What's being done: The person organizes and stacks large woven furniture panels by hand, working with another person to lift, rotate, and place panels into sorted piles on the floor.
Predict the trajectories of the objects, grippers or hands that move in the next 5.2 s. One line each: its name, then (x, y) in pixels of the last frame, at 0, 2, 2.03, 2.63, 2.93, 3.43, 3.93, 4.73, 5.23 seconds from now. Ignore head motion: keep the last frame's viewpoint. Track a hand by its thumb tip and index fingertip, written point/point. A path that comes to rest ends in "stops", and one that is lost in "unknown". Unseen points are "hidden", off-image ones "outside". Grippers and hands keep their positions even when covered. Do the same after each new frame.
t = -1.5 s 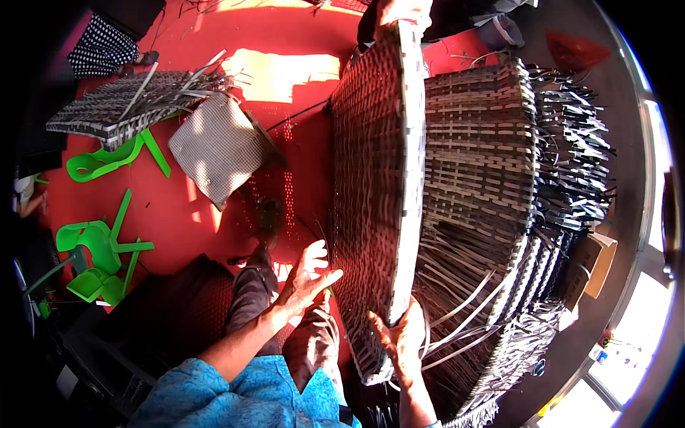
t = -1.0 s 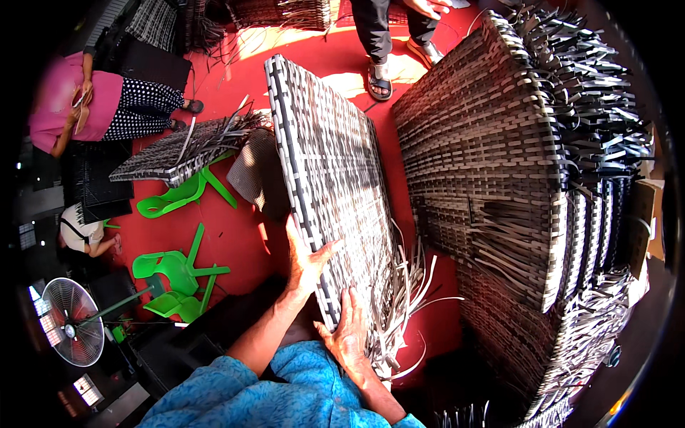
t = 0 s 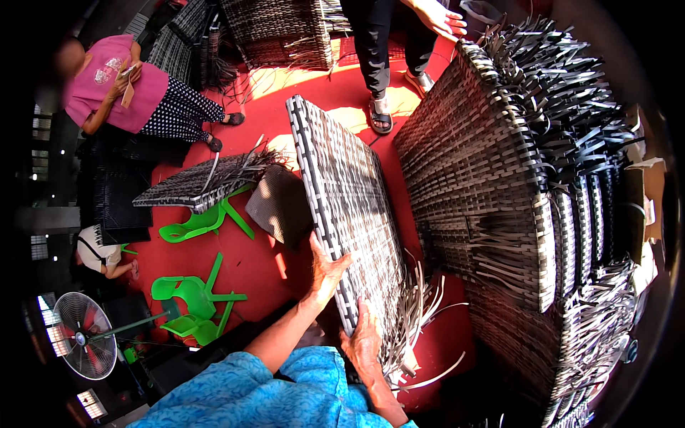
grey-and-white woven panel with loose strands: (351, 225) (380, 229) (379, 229) (372, 220) (373, 221) (369, 222) (369, 226) (325, 238) (324, 241)
grey-and-white woven panel with fringed edge: (482, 177) (482, 177) (482, 177) (482, 177) (482, 177) (482, 177) (482, 177) (367, 211) (392, 198)
left hand: (353, 251)/(320, 225) (382, 234)/(346, 214) (381, 234)/(346, 214) (380, 234)/(343, 215) (378, 236)/(342, 217) (377, 235)/(340, 217) (385, 232)/(348, 219) (329, 243)/(303, 225) (306, 257)/(285, 237)
right hand: (341, 329)/(362, 298) (376, 340)/(401, 320) (376, 340)/(399, 320) (376, 342)/(399, 319) (376, 342)/(397, 320) (374, 340)/(395, 319) (369, 349)/(400, 323) (373, 312)/(402, 282) (402, 313)/(432, 279)

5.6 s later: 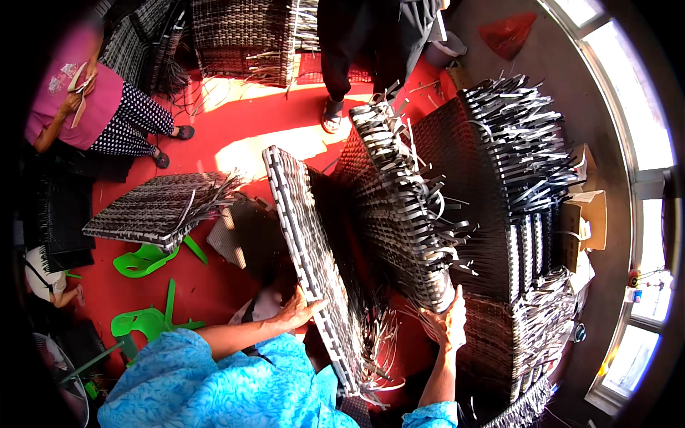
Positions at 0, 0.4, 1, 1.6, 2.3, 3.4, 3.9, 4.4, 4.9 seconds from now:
grey-and-white woven panel with loose strands: (326, 267) (320, 245) (303, 246) (303, 246) (316, 250) (327, 256) (338, 253) (323, 237) (314, 249)
grey-and-white woven panel with fringed edge: (396, 214) (397, 224) (389, 204) (368, 136) (385, 147) stops
left hand: (324, 300)/(309, 277) (325, 263)/(316, 264) (367, 120)/(364, 107) (289, 122)/(269, 63) (288, 123)/(295, 63) (312, 271)/(328, 266) (334, 267)/(350, 258) (328, 265)/(341, 255) (321, 265)/(328, 258)
right hand: (431, 309)/(457, 286) (431, 309)/(455, 289) (420, 302)/(445, 290) (396, 261)/(429, 238) (369, 266)/(383, 251) (328, 340)/(338, 318) (341, 338)/(363, 316) (334, 336)/(352, 314) (333, 325)/(353, 303)

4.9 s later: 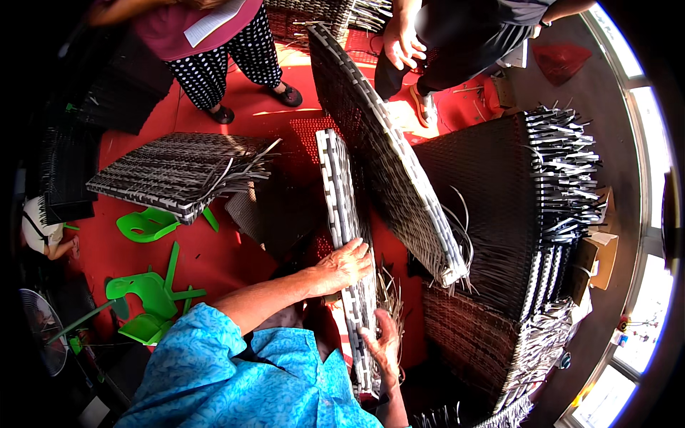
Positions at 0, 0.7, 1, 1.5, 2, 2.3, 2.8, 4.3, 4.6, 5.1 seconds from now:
grey-and-white woven panel with loose strands: (351, 251) (347, 233) (349, 219) (351, 211) (351, 207) (353, 204) (360, 199) (371, 202) (372, 203) (379, 199)
grey-and-white woven panel with fringed edge: (391, 166) (387, 151) (402, 147) (412, 135) (411, 129) (413, 125) (421, 110) (429, 106) (427, 110) (428, 114)
left hand: (357, 270)/(365, 263) (354, 266)/(364, 258) (350, 264)/(365, 255) (356, 262)/(369, 252) (355, 263)/(368, 253) (356, 262)/(369, 252) (358, 257)/(366, 250) (355, 262)/(364, 254) (357, 261)/(366, 255) (364, 262)/(374, 253)
right hand: (357, 332)/(379, 311) (427, 175)/(447, 162) (454, 156)/(465, 152) (460, 113)/(467, 113) (462, 111)/(464, 115) (463, 110)/(465, 111) (464, 115)/(469, 113) (450, 120)/(462, 114) (440, 125)/(458, 116) (439, 126)/(458, 116)

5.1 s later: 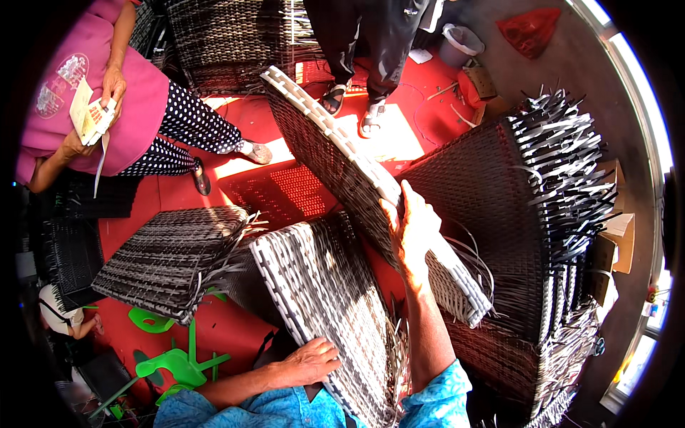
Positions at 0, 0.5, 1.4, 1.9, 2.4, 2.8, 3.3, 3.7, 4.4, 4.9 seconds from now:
grey-and-white woven panel with fringed edge: (366, 190) (373, 199) (373, 209) (372, 206) (370, 206) (370, 214) (365, 211) (362, 211) (349, 207) (350, 209)
left hand: (329, 367)/(339, 357) (353, 185)/(349, 177) (349, 184)/(363, 170) (351, 184)/(359, 168) (349, 187)/(359, 168) (343, 208)/(361, 184) (346, 208)/(357, 188) (348, 207)/(356, 186) (312, 183)/(322, 159) (310, 177)/(320, 153)
right hand: (385, 202)/(406, 181) (383, 209)/(406, 186) (374, 217)/(395, 196) (375, 216)/(396, 196) (371, 220)/(389, 201) (365, 223)/(386, 204) (360, 222)/(377, 204) (358, 224)/(374, 204) stops

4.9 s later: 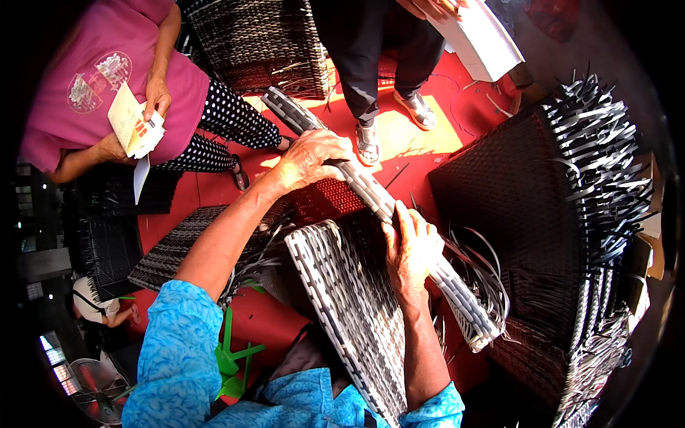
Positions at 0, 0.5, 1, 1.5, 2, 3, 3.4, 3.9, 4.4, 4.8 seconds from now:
grey-and-white woven panel with loose strands: (359, 300) (368, 304) (368, 303) (372, 305) (374, 308) (373, 308) (371, 309) (368, 310) (365, 305) (360, 302)
grey-and-white woven panel with fringed edge: (380, 205) (393, 211) (395, 204) (400, 211) (413, 203) (413, 207) (413, 218) (407, 223) (408, 196) (404, 189)
left hand: (339, 174)/(348, 150) (322, 225)/(313, 197) (331, 249)/(315, 225) (332, 249)/(321, 228) stops
right hand: (388, 224)/(401, 201) (399, 223)/(417, 199) (403, 212)/(421, 193) (406, 218)/(422, 195) (438, 224)/(453, 203) (436, 227)/(453, 205) (429, 234)/(445, 211) (427, 253)/(448, 220) (464, 229)/(483, 207) (466, 222)/(483, 202)

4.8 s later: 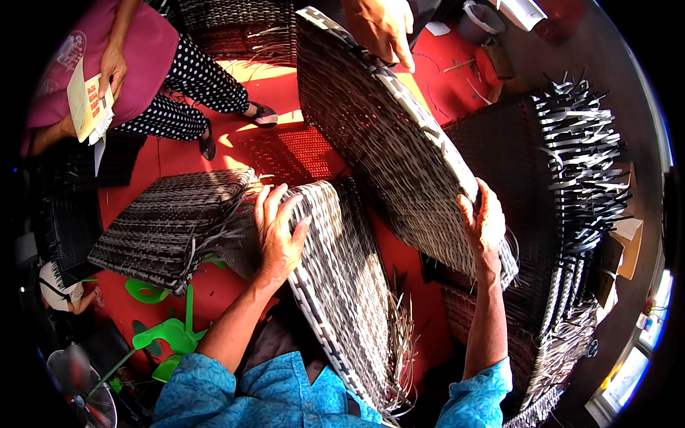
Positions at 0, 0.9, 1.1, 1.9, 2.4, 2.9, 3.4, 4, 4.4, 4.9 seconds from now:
grey-and-white woven panel with loose strands: (342, 278) (346, 285) (345, 283) (345, 290) stops
grey-and-white woven panel with fringed edge: (396, 155) (390, 192) (396, 194) (390, 196) (390, 196) (387, 200) (385, 198) (381, 198) (367, 187) (366, 186)
right hand: (461, 195)/(479, 177) (419, 233)/(446, 209) (417, 235)/(446, 211) (409, 240)/(438, 217) (410, 240)/(438, 217) (407, 245)/(437, 221) (404, 245)/(434, 221) (404, 246)/(435, 220) (404, 248)/(432, 222) (400, 246)/(429, 222)

